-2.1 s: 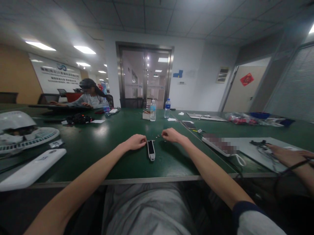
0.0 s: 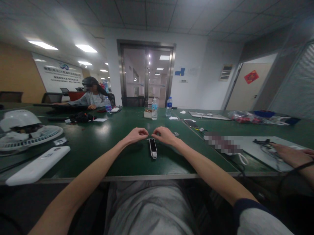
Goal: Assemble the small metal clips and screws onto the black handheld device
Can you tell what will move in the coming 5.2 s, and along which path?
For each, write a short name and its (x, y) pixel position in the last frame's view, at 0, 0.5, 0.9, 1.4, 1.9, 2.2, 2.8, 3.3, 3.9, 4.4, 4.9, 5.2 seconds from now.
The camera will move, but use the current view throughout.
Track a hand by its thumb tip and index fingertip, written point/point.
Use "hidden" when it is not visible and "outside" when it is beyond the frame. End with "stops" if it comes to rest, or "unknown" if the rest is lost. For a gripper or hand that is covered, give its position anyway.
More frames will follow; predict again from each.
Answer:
right hand: (152, 136)/(154, 135) (158, 140)/(156, 140) (156, 140)/(156, 140) (155, 141)/(155, 139) (165, 133)/(164, 131) (158, 136)/(156, 136) (160, 139)/(164, 140) (151, 136)/(150, 137) (151, 136)/(148, 137) (159, 139)/(158, 140) (158, 139)/(156, 139) (165, 133)/(161, 130)

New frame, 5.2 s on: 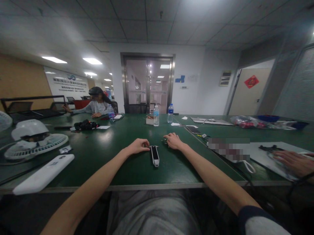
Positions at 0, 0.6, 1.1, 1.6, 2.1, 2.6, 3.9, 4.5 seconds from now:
right hand: (168, 140)/(164, 137) (169, 141)/(163, 137) (170, 141)/(166, 141) (170, 142)/(167, 140) (169, 142)/(170, 144) (156, 142)/(155, 143) (162, 147)/(160, 148) (161, 147)/(160, 148)

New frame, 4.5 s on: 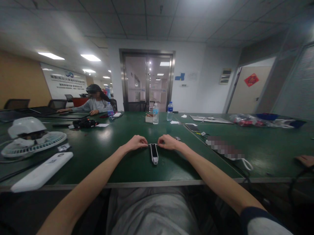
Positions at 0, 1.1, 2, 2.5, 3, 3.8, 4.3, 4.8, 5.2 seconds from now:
left hand: (148, 146)/(147, 145) (150, 146)/(149, 145) (150, 147)/(149, 145) (149, 148)/(150, 145) (150, 148)/(149, 145) (150, 148)/(150, 145) (150, 148)/(150, 145) (150, 141)/(148, 141) (153, 140)/(151, 140)
right hand: (160, 145)/(159, 146) (160, 146)/(159, 146) (167, 139)/(162, 138) (168, 139)/(166, 140) (168, 141)/(169, 142) (168, 140)/(166, 139) (167, 142)/(168, 142) (163, 136)/(162, 134) (152, 140)/(150, 138)

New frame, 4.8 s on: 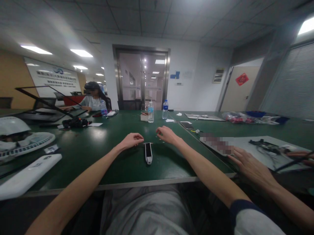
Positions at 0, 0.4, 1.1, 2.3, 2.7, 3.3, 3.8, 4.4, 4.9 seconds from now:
left hand: (144, 140)/(143, 140) (147, 139)/(146, 139) (144, 142)/(144, 140) (145, 145)/(144, 144) (145, 146)/(145, 143) (145, 147)/(145, 143) (145, 146)/(144, 144) stops
right hand: (158, 135)/(157, 133) (146, 139)/(145, 137) (149, 138)/(151, 137) (154, 145)/(154, 145) (157, 137)/(156, 139) (157, 138)/(156, 139) (158, 140)/(158, 140) (157, 142)/(159, 142) (154, 139)/(155, 140)

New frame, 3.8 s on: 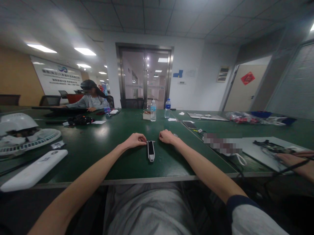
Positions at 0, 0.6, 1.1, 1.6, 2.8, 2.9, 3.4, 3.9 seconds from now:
left hand: (147, 144)/(146, 142) (147, 144)/(146, 143) (146, 142)/(146, 140) (150, 138)/(148, 139) (145, 143)/(145, 141) stops
right hand: (160, 138)/(160, 139) (160, 140)/(162, 141) (157, 137)/(157, 138) (149, 138)/(150, 137) (156, 143)/(156, 143) stops

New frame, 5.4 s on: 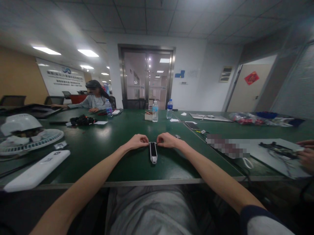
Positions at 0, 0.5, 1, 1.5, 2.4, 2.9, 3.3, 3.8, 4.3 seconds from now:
small flat metal clip: (177, 136) (177, 136) (177, 136) (177, 136) (177, 136) (177, 136) (175, 136) (173, 136) (148, 139)
left hand: (149, 145)/(148, 143) (148, 145)/(148, 143) (148, 144)/(148, 144) (148, 145)/(148, 143) (148, 145)/(148, 143) (149, 145)/(148, 143) (149, 145)/(149, 142) (148, 145)/(147, 140) (151, 134)/(149, 134)
right hand: (159, 145)/(158, 144) (159, 145)/(158, 144) (158, 145)/(157, 143) (158, 145)/(157, 143) (158, 145)/(157, 143) (156, 146)/(156, 142) (157, 142)/(157, 136) (175, 135)/(175, 136) (149, 136)/(150, 137)

